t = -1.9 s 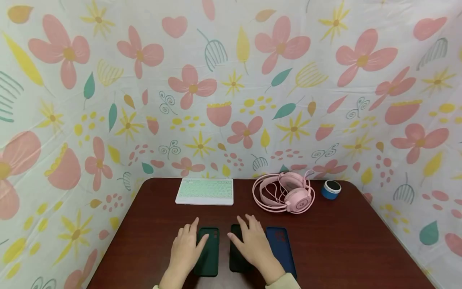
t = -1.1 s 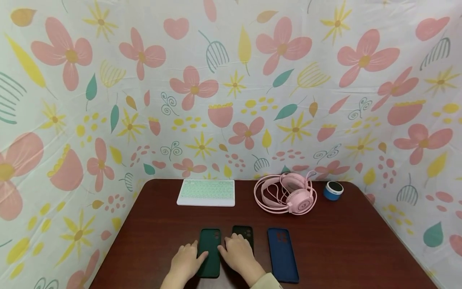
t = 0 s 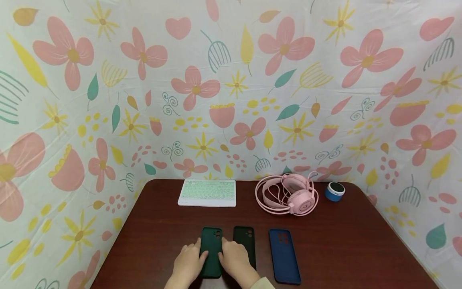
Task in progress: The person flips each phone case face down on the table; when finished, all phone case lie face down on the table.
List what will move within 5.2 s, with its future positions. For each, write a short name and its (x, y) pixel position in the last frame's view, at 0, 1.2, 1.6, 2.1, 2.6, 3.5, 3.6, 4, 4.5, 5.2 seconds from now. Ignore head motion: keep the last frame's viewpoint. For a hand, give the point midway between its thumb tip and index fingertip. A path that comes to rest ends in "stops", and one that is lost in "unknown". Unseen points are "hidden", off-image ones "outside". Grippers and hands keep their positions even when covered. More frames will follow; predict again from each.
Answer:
left hand: (213, 247) (209, 242) (209, 241) (211, 239) (214, 240) (219, 242) (219, 242) (222, 243) stops
right hand: (226, 248) (221, 246) (219, 247) (218, 247) (217, 248) (218, 249) (219, 249) (220, 242) (220, 234) (220, 238)

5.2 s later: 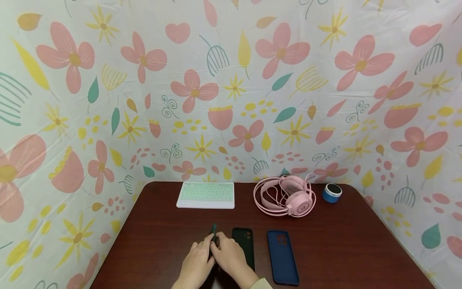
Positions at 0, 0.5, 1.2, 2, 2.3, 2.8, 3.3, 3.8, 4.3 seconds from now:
left hand: (223, 246) (220, 246) (209, 254) (215, 255) (216, 255) (216, 251) (216, 246) (213, 242) (211, 242)

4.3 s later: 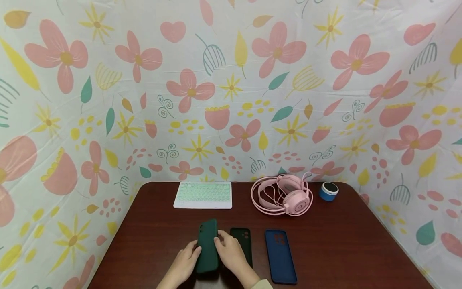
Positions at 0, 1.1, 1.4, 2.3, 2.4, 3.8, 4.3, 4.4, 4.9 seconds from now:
left hand: (209, 242) (206, 242) (206, 242) (205, 246) (205, 247) (207, 252) (206, 252) (206, 252) (212, 247)
right hand: (221, 234) (223, 237) (222, 236) (222, 241) (222, 242) (221, 247) (220, 248) (220, 248) (227, 241)

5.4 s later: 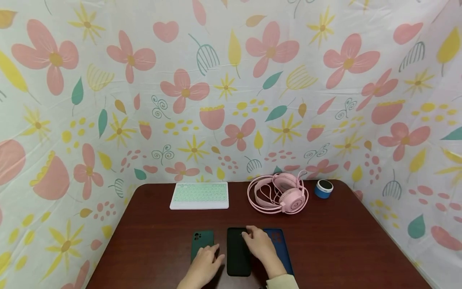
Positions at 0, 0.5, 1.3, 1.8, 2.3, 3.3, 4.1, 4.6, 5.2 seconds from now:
left hand: (231, 251) (235, 255) (237, 257) (238, 254) (239, 251) (241, 248) (240, 250) (242, 249) (247, 248)
right hand: (251, 230) (254, 235) (251, 242) (252, 242) (251, 241) (250, 241) (250, 241) (247, 237) (248, 232)

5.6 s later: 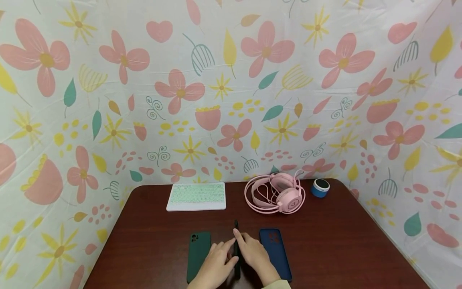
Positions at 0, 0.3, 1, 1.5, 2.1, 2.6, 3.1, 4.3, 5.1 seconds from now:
left hand: (246, 250) (243, 249) (241, 255) (242, 258) (244, 259) (244, 261) (244, 260) (240, 254) (237, 254)

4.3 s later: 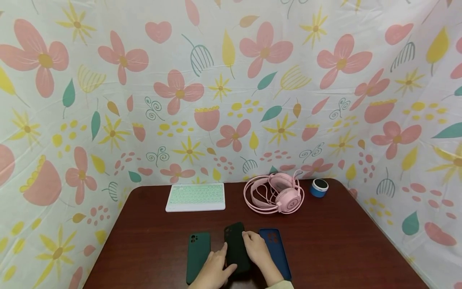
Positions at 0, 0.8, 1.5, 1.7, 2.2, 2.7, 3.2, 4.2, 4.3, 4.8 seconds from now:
left hand: (240, 254) (237, 255) (235, 257) (235, 257) (235, 257) (237, 257) (237, 255) (261, 267) (263, 267) (269, 269)
right hand: (249, 232) (249, 234) (249, 241) (249, 242) (249, 243) (248, 244) (252, 241) (282, 234) (284, 235) (289, 238)

